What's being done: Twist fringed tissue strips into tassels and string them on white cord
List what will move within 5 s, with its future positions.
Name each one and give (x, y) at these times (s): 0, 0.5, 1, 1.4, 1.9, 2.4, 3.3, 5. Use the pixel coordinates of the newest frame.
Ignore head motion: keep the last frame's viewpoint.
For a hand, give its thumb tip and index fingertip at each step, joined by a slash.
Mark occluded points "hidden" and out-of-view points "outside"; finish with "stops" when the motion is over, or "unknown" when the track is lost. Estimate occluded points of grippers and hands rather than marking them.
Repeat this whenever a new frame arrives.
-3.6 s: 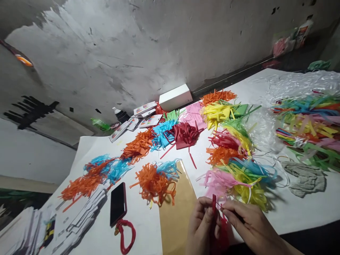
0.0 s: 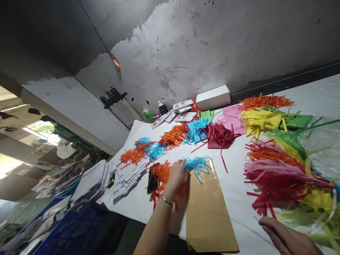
light blue tissue tassel: (195, 165) (239, 194) (250, 222) (255, 239) (262, 246) (261, 247) (263, 244) (258, 240)
left hand: (188, 163)/(186, 160) (240, 196)/(242, 193) (253, 228)/(255, 218) (243, 216)/(252, 223) (255, 225)/(262, 229) (256, 223)/(253, 223) (260, 230)/(263, 229) (189, 186)/(193, 179)

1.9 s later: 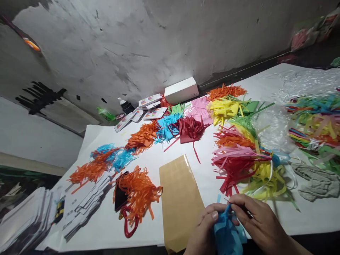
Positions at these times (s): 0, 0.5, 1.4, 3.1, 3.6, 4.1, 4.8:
light blue tissue tassel: (227, 230) (227, 230) (229, 226) (226, 222) stops
orange tissue tassel: hidden hidden hidden (131, 196) (140, 199) (215, 227) (222, 227)
left hand: (221, 213)/(227, 212) (221, 210)/(220, 210) (225, 215)/(228, 212) (161, 192)/(165, 182) (160, 188)/(158, 192) (215, 210)/(215, 207) (220, 204)/(218, 204)
right hand: (233, 206)/(227, 206) (235, 218)/(228, 214) (235, 217)/(231, 223) unknown

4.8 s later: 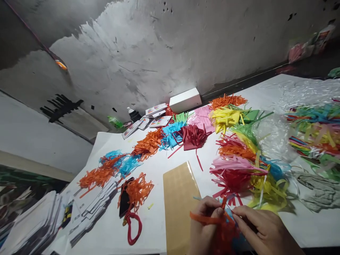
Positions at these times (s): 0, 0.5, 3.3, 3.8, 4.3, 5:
orange tissue tassel: (223, 232) (225, 231) (198, 173) (196, 163) (196, 175) outside
multicolored tassel garland on white cord: (251, 181) (251, 181) (211, 160) (209, 153) (212, 163) (227, 212)
left hand: (221, 209)/(220, 209) (225, 214)/(226, 216) (203, 208)/(206, 198) (209, 173)/(205, 167) (195, 159)/(195, 159) (179, 205)/(185, 204)
right hand: (237, 217)/(231, 221) (237, 219)/(232, 223) outside (282, 161)/(285, 158) (225, 148)/(225, 145) outside/(322, 199)

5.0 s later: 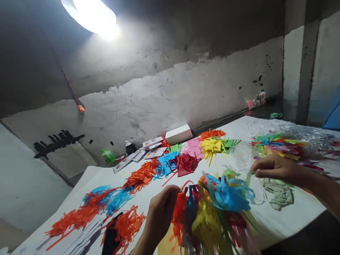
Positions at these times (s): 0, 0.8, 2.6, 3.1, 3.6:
orange tissue tassel: (180, 216) (211, 245) hidden hidden hidden
multicolored tassel garland on white cord: (212, 212) (242, 238) (260, 230) (210, 236) (244, 244)
left hand: (176, 193)/(180, 196) (195, 216)/(198, 221) (261, 233)/(268, 239) (188, 187)/(190, 193) (255, 224)/(258, 238)
right hand: (253, 178)/(254, 180) (292, 193)/(286, 194) (317, 254)/outside unknown

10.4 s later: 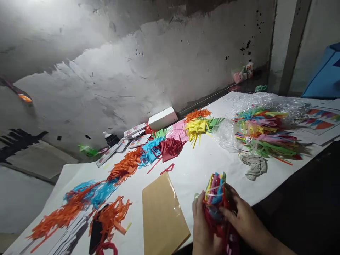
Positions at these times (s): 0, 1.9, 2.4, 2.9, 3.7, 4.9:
multicolored tassel garland on white cord: (218, 205) hidden (193, 189) stops
tassel bunting packaging card: (308, 136) (312, 133) outside outside (280, 228) (320, 231)
right hand: (222, 200)/(219, 180) (299, 139)/(301, 134) outside (278, 213)/(272, 198) unknown

